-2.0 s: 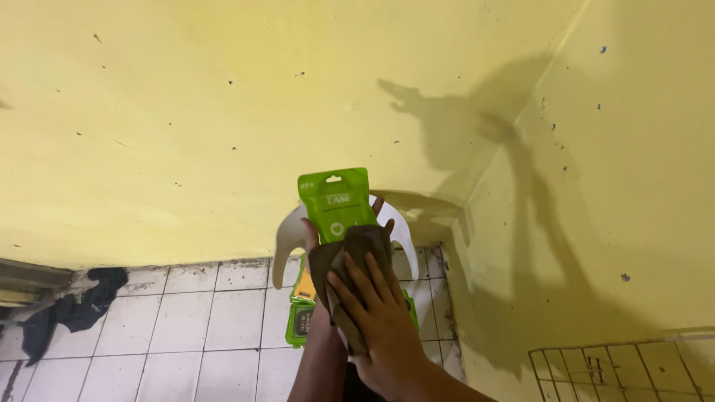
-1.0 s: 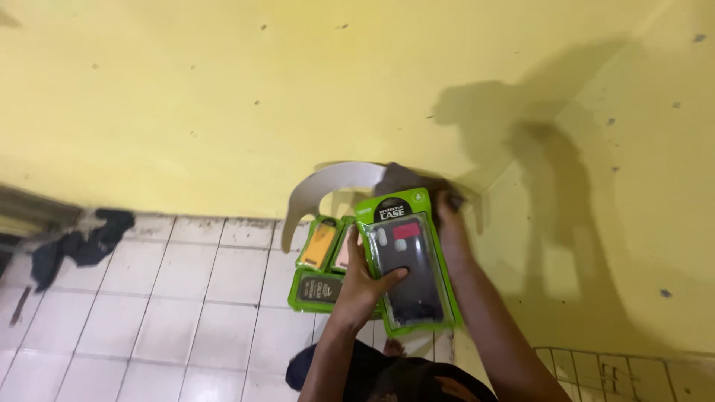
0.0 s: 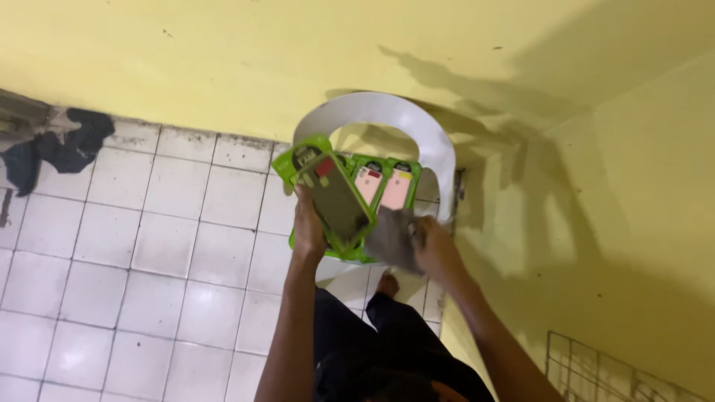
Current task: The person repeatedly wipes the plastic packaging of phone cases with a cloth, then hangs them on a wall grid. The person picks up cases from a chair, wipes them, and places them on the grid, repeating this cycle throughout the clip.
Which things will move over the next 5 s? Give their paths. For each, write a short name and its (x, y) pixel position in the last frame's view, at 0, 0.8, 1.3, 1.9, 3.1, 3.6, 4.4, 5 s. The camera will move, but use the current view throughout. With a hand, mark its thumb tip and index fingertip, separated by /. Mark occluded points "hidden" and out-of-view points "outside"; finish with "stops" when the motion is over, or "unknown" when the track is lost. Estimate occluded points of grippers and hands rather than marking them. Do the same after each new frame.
dark brown wiping cloth: (392, 238) (368, 214) (380, 203) stops
black phone case in green package: (328, 195) (309, 282) (113, 301) outside outside hidden hidden hidden
left hand: (298, 187)/(322, 179) (292, 269)/(305, 264) (95, 295)/(116, 273) outside outside unknown
right hand: (414, 238)/(413, 225) (375, 227)/(388, 223) (158, 272)/(170, 273) outside outside unknown

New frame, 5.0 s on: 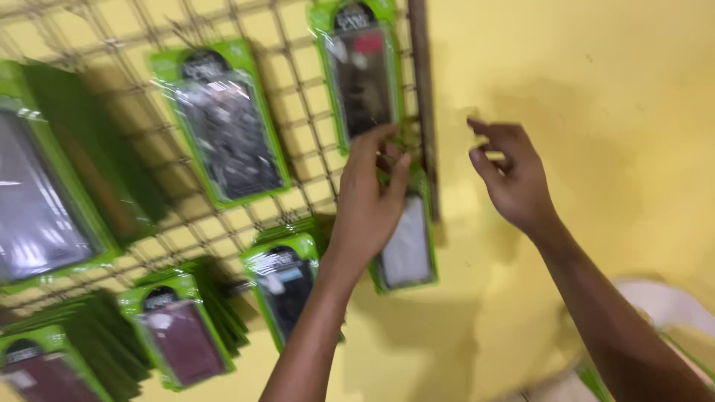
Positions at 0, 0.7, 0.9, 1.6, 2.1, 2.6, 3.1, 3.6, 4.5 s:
dark brown wiping cloth: (664, 386) (664, 386) (664, 386) (664, 386) (643, 362) (675, 359) outside outside outside
orange phone case in green package: (599, 380) (599, 380) (599, 380) (599, 380) (585, 356) (589, 363) (714, 351) outside outside
left hand: (406, 161)/(395, 130) outside outside (638, 379)/(620, 352) (629, 367)/(589, 340) (617, 369)/(587, 347) outside/(697, 329) outside outside
right hand: (476, 154)/(472, 126) outside outside (705, 388)/outside (670, 375)/(694, 371) (698, 362)/(689, 367) outside outside outside

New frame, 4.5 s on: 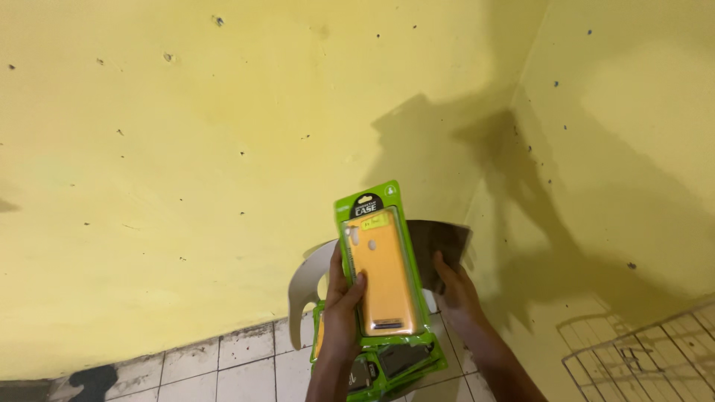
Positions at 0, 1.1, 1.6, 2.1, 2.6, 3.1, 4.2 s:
dark brown wiping cloth: (438, 252) (355, 227) (335, 283) (350, 253) (361, 332) (359, 331) (327, 351)
orange phone case in green package: (381, 265) (390, 285) (323, 250) (371, 320) (347, 401) outside outside
left hand: (363, 279)/(345, 245) (338, 266)/(356, 235) (282, 252)/(317, 222) (349, 299)/(353, 284) (336, 379)/(329, 377) (329, 385)/(327, 384) outside
right hand: (437, 258)/(427, 249) (342, 279)/(330, 226) (332, 336)/(316, 290) (347, 281)/(354, 262) (368, 336)/(371, 338) (379, 345)/(384, 328) outside

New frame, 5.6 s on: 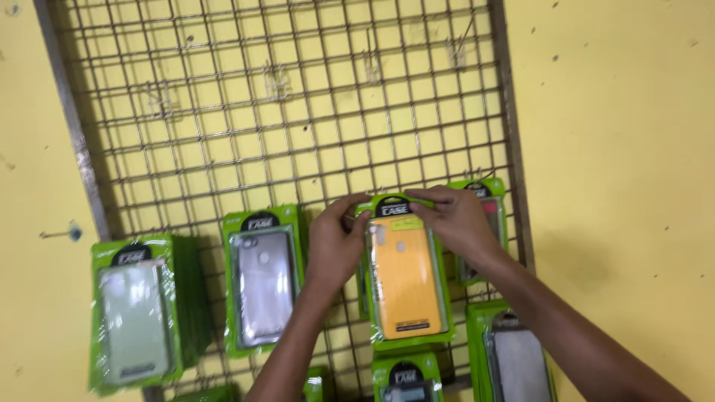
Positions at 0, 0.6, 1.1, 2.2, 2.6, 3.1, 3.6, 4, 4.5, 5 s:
orange phone case in green package: (403, 272) (397, 248) (391, 258) hidden hidden hidden hidden hidden hidden hidden
left hand: (369, 215)/(367, 197) (363, 192)/(361, 180) (366, 220)/(348, 205) outside outside outside outside outside outside outside
right hand: (410, 207)/(406, 193) (403, 186)/(401, 175) (400, 215)/(396, 196) outside outside outside outside outside outside outside

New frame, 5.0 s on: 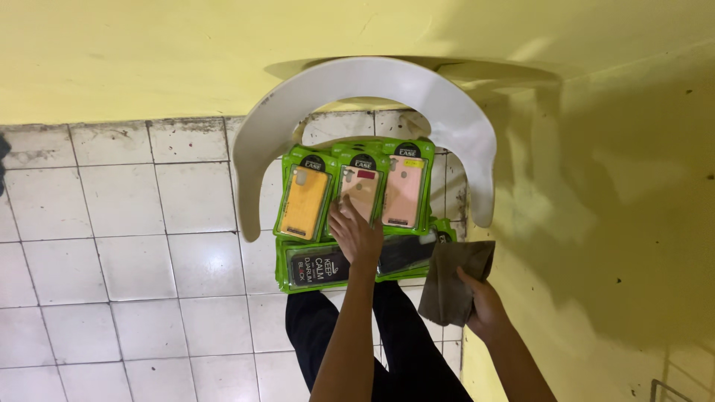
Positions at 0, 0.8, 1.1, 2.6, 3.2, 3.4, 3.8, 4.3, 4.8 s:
dark brown wiping cloth: (455, 281) (502, 337) outside outside outside (417, 306) (381, 241) (348, 238) (374, 239)
pink phone case with red sticker in green package: (359, 192) (452, 319) outside outside (342, 358) (301, 330) (297, 326) outside outside
left hand: (376, 220)/(343, 199) (435, 344)/(471, 300) outside/(552, 401) outside (255, 369)/(328, 306) (239, 344)/(281, 289) (253, 328)/(275, 300) outside/(231, 396) outside
right hand: (461, 272)/(449, 265) outside/(549, 389) unknown

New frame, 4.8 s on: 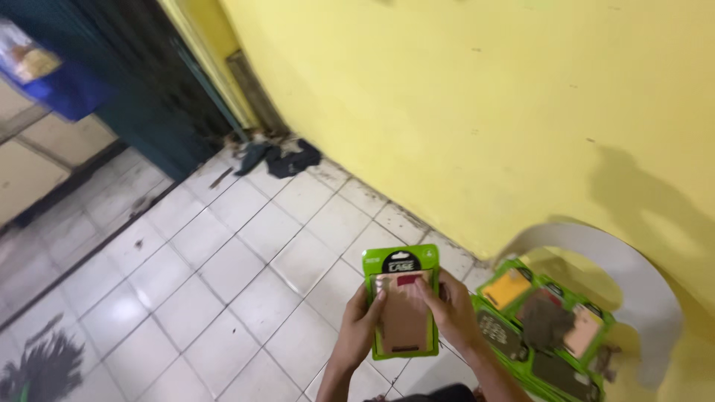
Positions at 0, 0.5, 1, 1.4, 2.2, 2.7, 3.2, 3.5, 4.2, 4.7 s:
pink phone case with red sticker in green package: (402, 303) (302, 239) (279, 126) outside outside outside outside outside hidden hidden
left hand: (383, 293)/(390, 282) (317, 228)/(313, 217) (292, 127)/(293, 121) (274, 7)/outside outside outside outside (370, 57)/(383, 62) (447, 272)/(452, 284) (502, 308)/(505, 303)
right hand: (418, 280)/(415, 282) (329, 230)/(331, 222) (307, 133)/(308, 125) (304, 21)/outside outside outside outside (429, 117)/(443, 111) outside/(453, 401) (545, 395)/(561, 398)

